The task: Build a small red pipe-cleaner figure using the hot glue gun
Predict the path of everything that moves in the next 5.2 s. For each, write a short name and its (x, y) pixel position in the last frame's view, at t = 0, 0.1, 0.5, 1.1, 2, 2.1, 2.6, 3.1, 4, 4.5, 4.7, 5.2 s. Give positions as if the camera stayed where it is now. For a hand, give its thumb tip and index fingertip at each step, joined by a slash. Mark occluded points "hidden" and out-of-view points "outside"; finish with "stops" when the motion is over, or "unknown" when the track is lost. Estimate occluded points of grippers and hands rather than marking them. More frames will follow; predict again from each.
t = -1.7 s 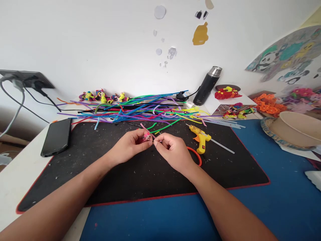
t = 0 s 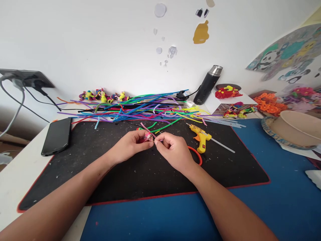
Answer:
pink lighter: (148, 137) (148, 135) (148, 135) (147, 135) (145, 137) (145, 137) (148, 139) (150, 140) (144, 132) (143, 131) (144, 133) (144, 134)
left hand: (156, 143)/(149, 144) (156, 143)/(149, 144) (156, 143)/(148, 144) (155, 144)/(147, 142) (148, 128)/(143, 146) (148, 130)/(143, 147) (151, 134)/(144, 149) (152, 135)/(146, 151) (147, 125)/(144, 143) (153, 134)/(148, 140) (156, 137)/(149, 141) (156, 139)/(150, 142)

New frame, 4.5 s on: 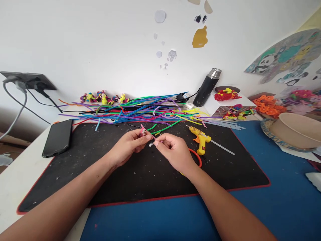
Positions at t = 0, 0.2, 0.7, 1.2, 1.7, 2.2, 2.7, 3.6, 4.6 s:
pink lighter: (143, 133) (144, 135) (144, 136) (143, 134) (144, 135) (143, 134) (144, 136) (144, 138) (144, 145)
left hand: (153, 136)/(148, 142) (156, 139)/(149, 143) (156, 141)/(150, 144) (155, 141)/(148, 143) (156, 141)/(148, 144) (155, 138)/(147, 142) (156, 141)/(151, 143) (155, 144)/(148, 147) (146, 152)/(138, 152)

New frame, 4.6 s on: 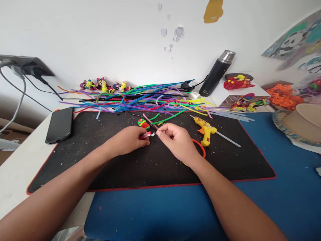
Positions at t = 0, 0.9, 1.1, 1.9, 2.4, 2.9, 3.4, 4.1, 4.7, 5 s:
pink lighter: (146, 135) (141, 128) (140, 126) (156, 132) (157, 132) (155, 135) (160, 130) (179, 124) (183, 125) (183, 125)
red and yellow handled scissors: (196, 149) (196, 149) (196, 149) (196, 149) (196, 149) (196, 149) (196, 149) (196, 149) (190, 149) (188, 148)
red and green pipe-cleaner figure: (143, 124) (143, 124) (143, 124) (143, 124) (145, 126) (145, 129) (144, 131) stops
left hand: (148, 142)/(140, 141) (149, 135)/(138, 138) (147, 137)/(148, 139) (143, 120)/(137, 113) (147, 126)/(146, 122) (146, 123)/(147, 124) (146, 123)/(149, 120) (143, 120)/(145, 122) (188, 141)/(185, 142) (197, 176)/(197, 155)
right hand: (159, 133)/(157, 136) (160, 127)/(162, 133) (163, 123)/(166, 134) (163, 122)/(166, 130) (165, 120)/(167, 129) (163, 122)/(165, 131) (166, 120)/(169, 128) (186, 118)/(188, 124) (206, 136)/(208, 144) (208, 137)/(208, 146)

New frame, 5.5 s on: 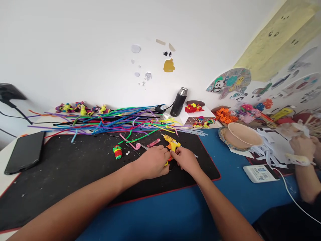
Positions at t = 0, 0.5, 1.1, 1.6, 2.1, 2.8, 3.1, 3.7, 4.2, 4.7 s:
red and yellow handled scissors: (158, 158) (131, 137) (96, 162) (99, 163) (99, 163) (99, 163) (99, 163) (93, 154) (81, 155) (81, 155)
yellow hot glue gun: (172, 144) (172, 144) (171, 146) (170, 147) (158, 143) (154, 149) (144, 152) (137, 134) (144, 137) (144, 137)
left hand: (168, 165)/(166, 162) (136, 136)/(141, 135) (129, 176)/(130, 170) (177, 154)/(175, 163) (165, 156)/(165, 160) (157, 162)/(159, 173) (147, 171)/(150, 180) (102, 171)/(109, 167) (122, 154)/(120, 147) (121, 153)/(125, 144)
right hand: (171, 151)/(176, 158) (169, 151)/(176, 158) (172, 152)/(177, 159) (171, 156)/(177, 164) (161, 159)/(162, 161) (161, 154)/(151, 156) (143, 153)/(137, 161) (135, 137)/(131, 143) (142, 138)/(138, 144) (141, 139)/(138, 144)

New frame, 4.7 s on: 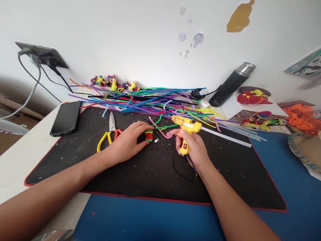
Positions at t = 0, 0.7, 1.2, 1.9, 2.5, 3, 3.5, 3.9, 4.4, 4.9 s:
yellow hot glue gun: (188, 128) (187, 128) (186, 128) (184, 129) (183, 129) (182, 129) stops
left hand: (149, 139)/(154, 130) (149, 141)/(155, 127) (148, 141)/(143, 137) (151, 141)/(149, 139) (151, 141)/(148, 137) (150, 140)/(146, 140) (151, 139)/(148, 139) stops
right hand: (179, 129)/(170, 134) (179, 128)/(170, 134) (179, 128)/(170, 135) (175, 130)/(169, 137) (173, 130)/(170, 143) (173, 131)/(175, 148) (172, 131)/(174, 149) (172, 131)/(167, 140) (171, 131)/(174, 149) (171, 132)/(174, 149)

